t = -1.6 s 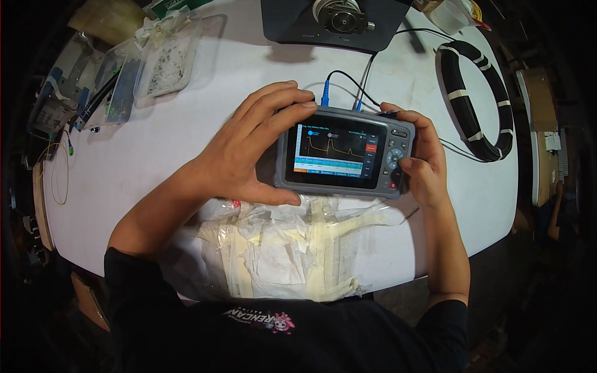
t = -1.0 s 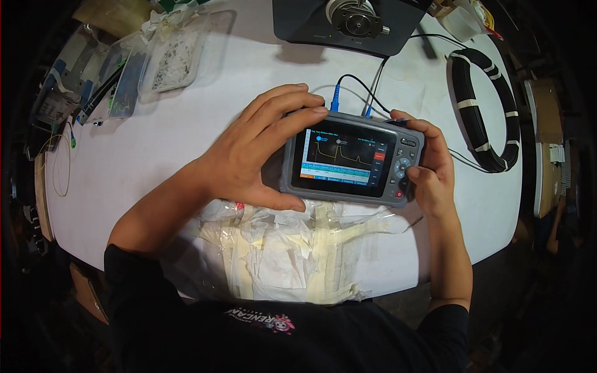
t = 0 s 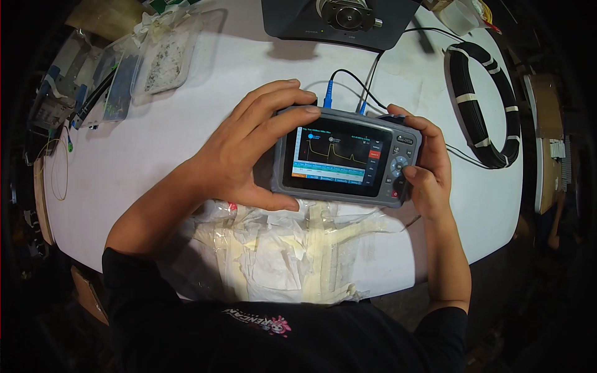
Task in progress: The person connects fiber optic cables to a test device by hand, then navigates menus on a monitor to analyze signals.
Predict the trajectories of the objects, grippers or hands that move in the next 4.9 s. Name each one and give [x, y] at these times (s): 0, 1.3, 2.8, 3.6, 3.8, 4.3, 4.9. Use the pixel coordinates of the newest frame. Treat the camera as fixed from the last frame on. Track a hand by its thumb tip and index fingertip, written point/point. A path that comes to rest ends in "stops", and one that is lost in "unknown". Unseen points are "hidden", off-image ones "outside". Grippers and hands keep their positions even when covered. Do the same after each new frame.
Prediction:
left hand: [295, 201]/[319, 113] [295, 208]/[319, 118] [298, 204]/[320, 180] [282, 165]/[263, 151] [286, 173]/[270, 155] [300, 219]/[311, 167] [296, 203]/[310, 146]
right hand: [406, 173]/[403, 116] [409, 178]/[402, 113] [396, 165]/[401, 115] [437, 139]/[428, 125] [425, 148]/[422, 140] [403, 165]/[413, 145] [390, 178]/[382, 155]

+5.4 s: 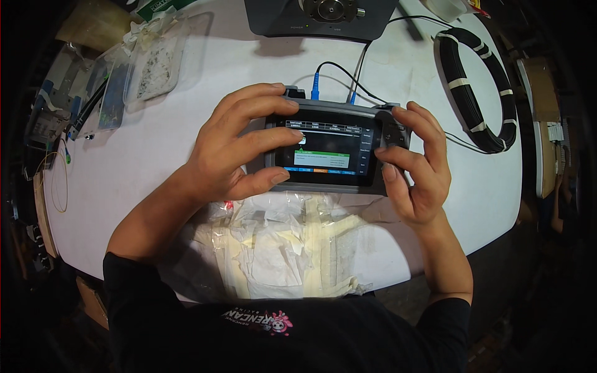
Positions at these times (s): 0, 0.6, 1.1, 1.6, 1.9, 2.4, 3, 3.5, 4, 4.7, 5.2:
left hand: [288, 177]/[295, 133] [285, 177]/[292, 135] [290, 174]/[294, 138] [289, 178]/[296, 139] [288, 174]/[296, 133] [287, 178]/[295, 136] [286, 175]/[295, 130] [286, 175]/[295, 130] [294, 176]/[301, 137] [282, 192]/[294, 135] [285, 187]/[298, 134]
right hand: [385, 166]/[387, 152] [382, 172]/[383, 154] [372, 192]/[378, 171] [373, 196]/[380, 171] [375, 199]/[380, 171] [375, 202]/[380, 173] [377, 198]/[381, 165] [377, 198]/[380, 171] [375, 197]/[380, 170] [373, 195]/[382, 165] [379, 184]/[388, 151]

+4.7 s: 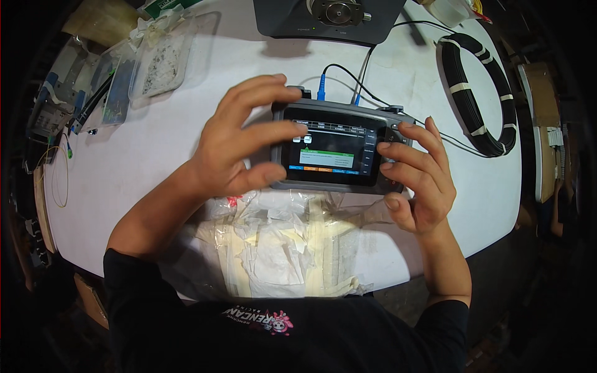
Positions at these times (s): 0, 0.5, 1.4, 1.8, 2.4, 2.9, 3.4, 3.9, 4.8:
left hand: [288, 190]/[300, 135] [290, 185]/[304, 134] [249, 95]/[253, 97] [259, 99]/[256, 92] [260, 101]/[231, 115] [261, 99]/[243, 101] [265, 133]/[261, 131] [288, 213]/[290, 170] [267, 131]/[276, 116]
right hand: [377, 195]/[386, 166] [382, 185]/[392, 153] [374, 179]/[381, 142] [420, 169]/[435, 111] [400, 161]/[424, 107] [390, 161]/[397, 151] [391, 169]/[394, 151] [393, 168]/[398, 145] [377, 179]/[383, 136]

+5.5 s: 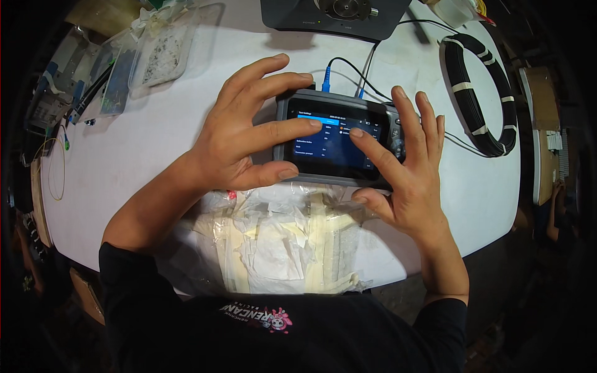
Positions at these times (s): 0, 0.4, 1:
right hand: [347, 197]/[355, 134] [350, 196]/[360, 129] [355, 191]/[366, 125]

